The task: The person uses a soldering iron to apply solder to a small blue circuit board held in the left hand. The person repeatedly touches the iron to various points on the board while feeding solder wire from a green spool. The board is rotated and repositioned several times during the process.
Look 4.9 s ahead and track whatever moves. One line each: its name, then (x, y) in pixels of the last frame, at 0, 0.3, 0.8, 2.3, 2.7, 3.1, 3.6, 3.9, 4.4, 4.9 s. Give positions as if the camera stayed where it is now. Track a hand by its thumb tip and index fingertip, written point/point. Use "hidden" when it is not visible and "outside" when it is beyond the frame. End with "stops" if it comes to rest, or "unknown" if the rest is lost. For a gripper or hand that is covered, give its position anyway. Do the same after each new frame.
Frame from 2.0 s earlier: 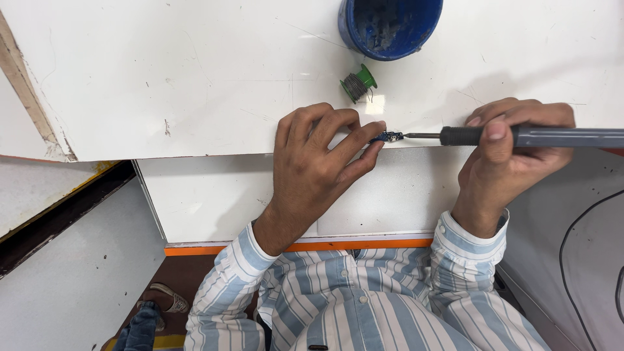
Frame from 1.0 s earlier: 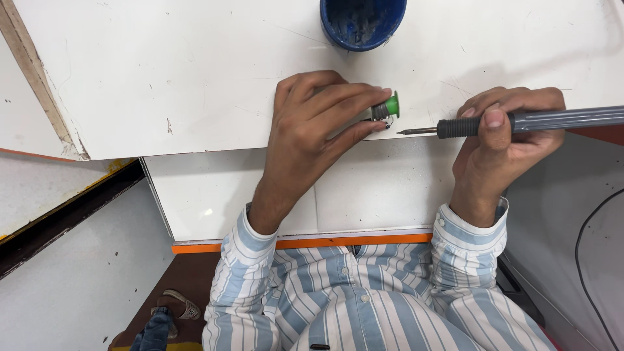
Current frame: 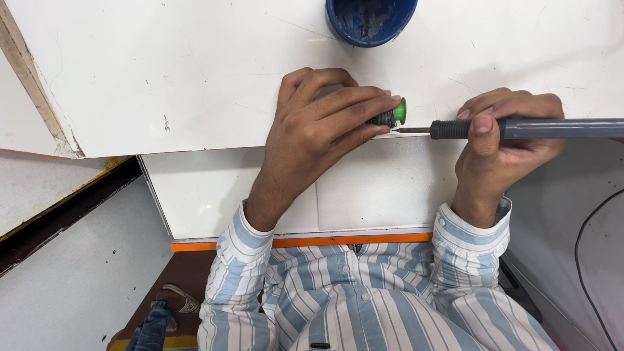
grey soldering iron: (515, 129) (513, 129) (514, 131) (509, 138) (508, 138) (511, 138) (512, 139) (512, 139) (506, 142) (506, 142)
left hand: (383, 137)/(391, 106) (382, 136)/(390, 106) (383, 138)/(391, 106) (381, 142)/(387, 113) stops
right hand: (482, 111)/(501, 112) (478, 110)/(501, 111) (479, 112)/(502, 112) (473, 121)/(495, 119) (472, 120)/(495, 118) (476, 121)/(498, 118) (476, 124)/(500, 121) (477, 123)/(500, 120) (466, 126)/(487, 120) (466, 126)/(487, 121)

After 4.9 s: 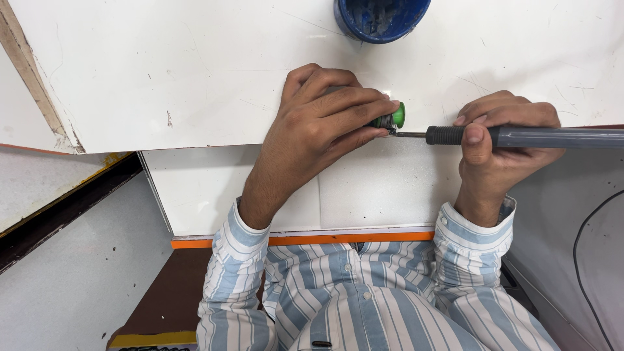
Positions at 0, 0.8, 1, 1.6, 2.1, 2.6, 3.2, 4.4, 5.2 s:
grey soldering iron: (512, 137) (508, 135) (509, 136) (512, 135) (512, 137) (516, 138) (512, 136) (563, 119) (570, 119)
small blue circuit board: hidden (377, 124) (377, 124) (378, 126) (380, 127) (378, 128) (377, 126) (381, 131) (450, 206)
green spool of solder wire: (391, 118) (351, 81) (349, 75) stops
left hand: (382, 140)/(389, 110) (354, 108)/(345, 70) (369, 133)/(359, 98) (374, 140)/(369, 117) (375, 141)/(370, 118) (374, 141)/(369, 119) (374, 140)/(367, 118) (375, 147)/(368, 128) (423, 233)/(426, 210)
right hand: (472, 121)/(493, 116) (471, 118)/(492, 114) (472, 118)/(492, 114) (475, 119)/(497, 114) (474, 120)/(499, 116) (479, 120)/(502, 117) (475, 121)/(500, 114) (537, 102)/(539, 109) (544, 100)/(543, 113)

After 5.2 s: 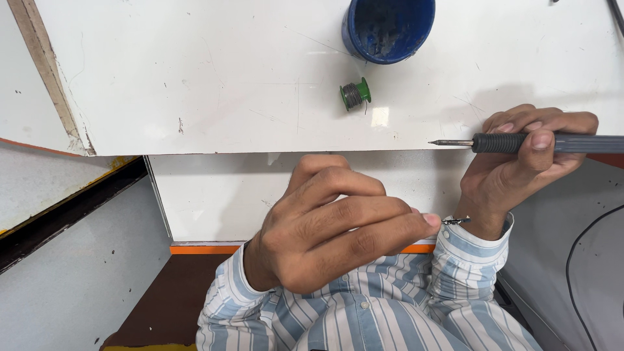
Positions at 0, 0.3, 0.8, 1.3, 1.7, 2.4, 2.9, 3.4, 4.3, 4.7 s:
grey soldering iron: (561, 143) (561, 143) (560, 141) (563, 139) (564, 140) (566, 154) (554, 157) (536, 146) (510, 143) (507, 143)
small blue circuit board: (452, 221) (451, 220) (412, 189) (393, 157) (390, 130) (387, 143) (386, 142) (381, 129) stops
left hand: (426, 246)/(429, 225) (424, 240)/(422, 216) (398, 205)/(396, 176) (381, 173)/(379, 149) (383, 147)/(381, 123) (378, 158)/(377, 135) (376, 157)/(373, 137) (371, 144)/(368, 124) (370, 140)/(366, 118) (370, 142)/(366, 119)
right hand: (536, 125)/(536, 137) (537, 125)/(535, 135) (537, 123)/(533, 133) (541, 120)/(533, 131) (540, 120)/(535, 132) (537, 133)/(537, 135) (524, 136)/(524, 139) (506, 126)/(513, 127) (467, 129)/(491, 127) (464, 128)/(488, 126)

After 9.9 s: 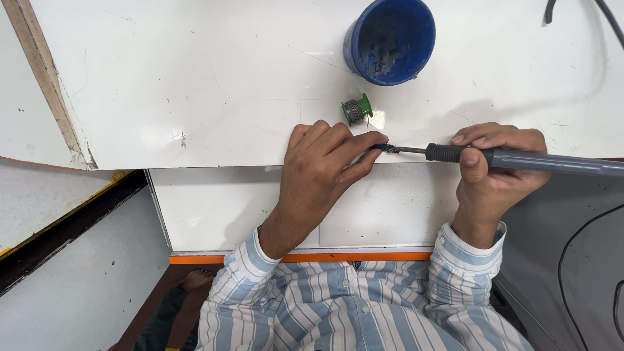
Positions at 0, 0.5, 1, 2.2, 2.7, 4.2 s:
grey soldering iron: (504, 159) (505, 161) (503, 161) (507, 169) stops
left hand: (376, 158)/(377, 139) (376, 157)/(377, 138) (378, 158)/(374, 139) (388, 167)/(379, 139) stops

